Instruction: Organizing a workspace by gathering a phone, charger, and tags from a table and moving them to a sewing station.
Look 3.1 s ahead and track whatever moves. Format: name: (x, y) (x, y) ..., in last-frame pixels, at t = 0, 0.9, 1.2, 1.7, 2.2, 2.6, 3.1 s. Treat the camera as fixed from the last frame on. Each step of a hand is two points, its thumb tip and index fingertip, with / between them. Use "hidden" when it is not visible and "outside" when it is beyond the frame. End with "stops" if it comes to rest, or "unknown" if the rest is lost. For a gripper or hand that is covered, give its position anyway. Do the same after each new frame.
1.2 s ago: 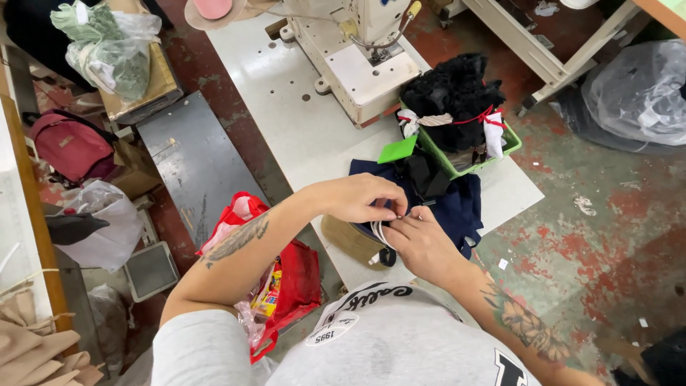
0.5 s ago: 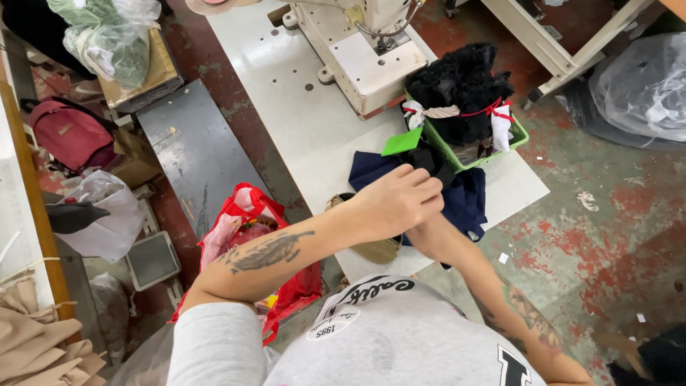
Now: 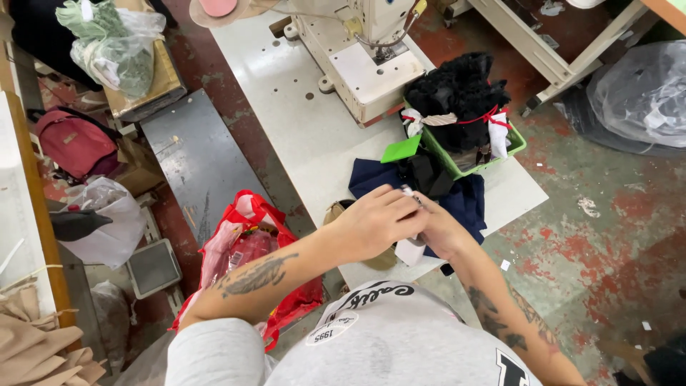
white charger with coiled cable: (409, 231) (408, 211) (407, 215) (390, 225) (396, 227) (403, 224) (410, 220)
left hand: (423, 231)/(421, 217) (412, 220)/(394, 193) (410, 224)/(403, 213) (399, 212)/(407, 208) (401, 207)/(414, 195) (407, 193)/(416, 183) (414, 230)/(422, 225)
right hand: (410, 214)/(401, 207) (422, 201)/(419, 201) (432, 202)/(421, 202) (408, 229)/(405, 223) (404, 235)/(406, 226) (416, 215)/(410, 210) (425, 200)/(416, 218)

